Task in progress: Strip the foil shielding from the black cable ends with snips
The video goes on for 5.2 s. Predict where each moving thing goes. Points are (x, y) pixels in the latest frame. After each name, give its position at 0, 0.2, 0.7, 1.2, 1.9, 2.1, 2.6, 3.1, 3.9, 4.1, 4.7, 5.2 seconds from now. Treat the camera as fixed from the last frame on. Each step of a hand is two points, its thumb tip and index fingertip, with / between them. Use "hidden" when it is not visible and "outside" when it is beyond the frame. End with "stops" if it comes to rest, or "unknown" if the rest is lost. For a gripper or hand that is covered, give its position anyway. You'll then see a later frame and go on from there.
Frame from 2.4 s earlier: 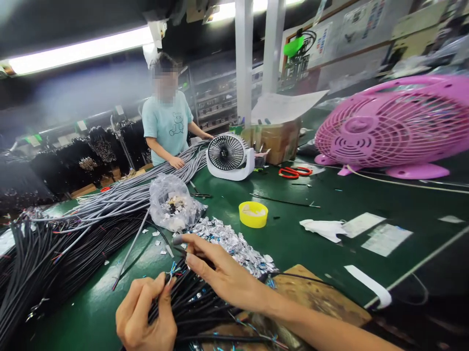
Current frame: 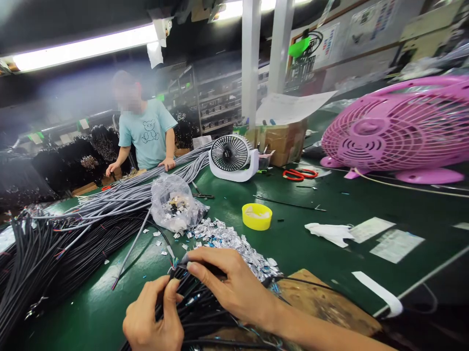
small black snips: (213, 269) (213, 270) (211, 266) (206, 275) (206, 251) (215, 236) (210, 261) (215, 262) (207, 271) (211, 283) (214, 261) (212, 264)
black cable with foil-wrapped wire end: (173, 273) (175, 275) (177, 275) (178, 277) (185, 279) (182, 275) (180, 274) (188, 285) (183, 280) (191, 281) (191, 287) (180, 274)
left hand: (170, 282)/(174, 281) (168, 279)/(179, 287) (178, 278)/(179, 299) (174, 281)/(179, 296) (184, 277)/(187, 295) (179, 276)/(179, 297) (179, 279)/(179, 295) (182, 281)/(188, 304) (184, 281)/(177, 302) (190, 282)/(183, 306) (189, 282)/(190, 308) (175, 276)/(184, 299)
right hand: (188, 261)/(186, 274) (188, 263)/(187, 274) (186, 269)/(197, 279) (194, 276)/(197, 286) (184, 262)/(205, 276) (197, 239)/(215, 255) (186, 257)/(206, 275) (191, 275)/(211, 288) (185, 269)/(196, 283) (196, 268)/(198, 281) (188, 267)/(211, 288) (188, 259)/(204, 277)

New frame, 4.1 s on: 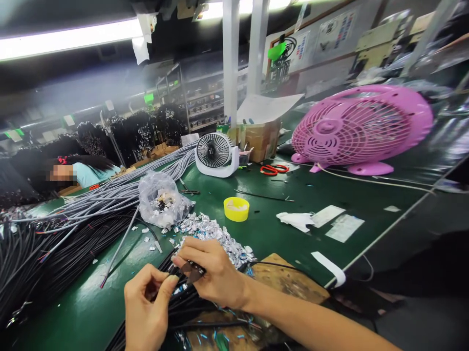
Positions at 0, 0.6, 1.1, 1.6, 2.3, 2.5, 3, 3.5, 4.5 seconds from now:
small black snips: (192, 272) (194, 252) (192, 255) (194, 258) (194, 247) (195, 253) (189, 252) (196, 260) (195, 263)
black cable with foil-wrapped wire end: (174, 272) (174, 277) (164, 266) (167, 268) (167, 266) (166, 266) (171, 272) (166, 269) (167, 270)
left hand: (174, 273)/(168, 296) (172, 273)/(174, 297) (160, 268)/(168, 290) (166, 270)/(172, 287) (164, 269)/(171, 286) (162, 269)/(170, 285) (166, 271)/(174, 290) stops
right hand: (178, 259)/(181, 272) (170, 259)/(191, 276) (171, 252)/(186, 268) (178, 256)/(184, 269) (175, 253)/(190, 262) (175, 254)/(191, 266) (175, 266)/(189, 273) (174, 259)/(182, 271) (169, 268)/(159, 261)

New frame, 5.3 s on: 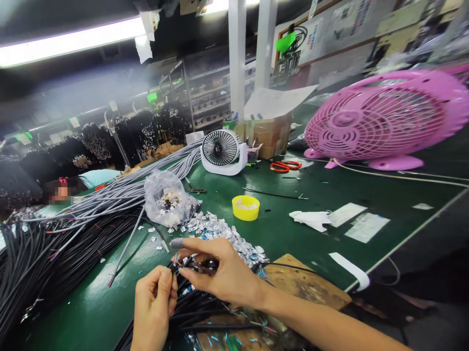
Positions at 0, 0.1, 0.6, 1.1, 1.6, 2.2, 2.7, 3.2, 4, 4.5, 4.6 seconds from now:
small black snips: (200, 264) (200, 265) (202, 266) (202, 267) (204, 270) (209, 269) (205, 264) (207, 252) (204, 266) stops
black cable with foil-wrapped wire end: (173, 268) (173, 268) (174, 267) (175, 267) (176, 270) (173, 265) (184, 276) (172, 269) (173, 269) (175, 271) (177, 273)
left hand: (170, 267)/(175, 294) (172, 267)/(176, 294) (174, 267)/(177, 294) (173, 266)/(177, 293) (175, 267)/(180, 292) (170, 266)/(176, 290) (184, 276)/(189, 296) (170, 271)/(177, 289) (169, 271)/(178, 289) (171, 272)/(179, 293) (172, 274)/(179, 298)
right hand: (183, 269)/(167, 249) (184, 271)/(165, 250) (189, 263)/(170, 254) (190, 271)/(170, 247) (187, 264)/(176, 263) (195, 270)/(178, 267) (181, 258)/(204, 275) (182, 248)/(188, 264) (185, 268)/(190, 275) (187, 267)/(189, 275) (189, 269)/(194, 278)

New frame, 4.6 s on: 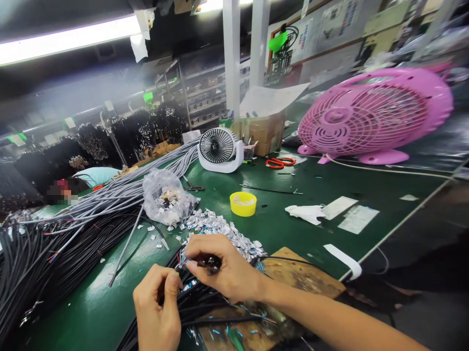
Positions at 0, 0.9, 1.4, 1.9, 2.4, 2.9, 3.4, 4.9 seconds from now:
small black snips: (207, 262) (206, 264) (203, 281) (200, 270) (202, 264) (203, 249) (201, 252) (203, 293)
black cable with foil-wrapped wire end: (178, 269) (182, 271) (172, 266) (178, 266) (177, 268) (183, 273) (178, 277) (177, 281)
left hand: (174, 271)/(181, 294) (179, 274)/(186, 287) (169, 267)/(178, 296) (175, 266)/(184, 293) (174, 266)/(185, 288) (180, 273)/(181, 258) (174, 277)/(180, 269) (175, 280)/(174, 295)
right hand: (190, 265)/(196, 274) (197, 268)/(197, 274) (197, 278)/(195, 283) (189, 271)/(192, 274) (188, 267)/(187, 270) (191, 267)/(204, 267) (182, 270)/(189, 279) (186, 289)/(177, 285)

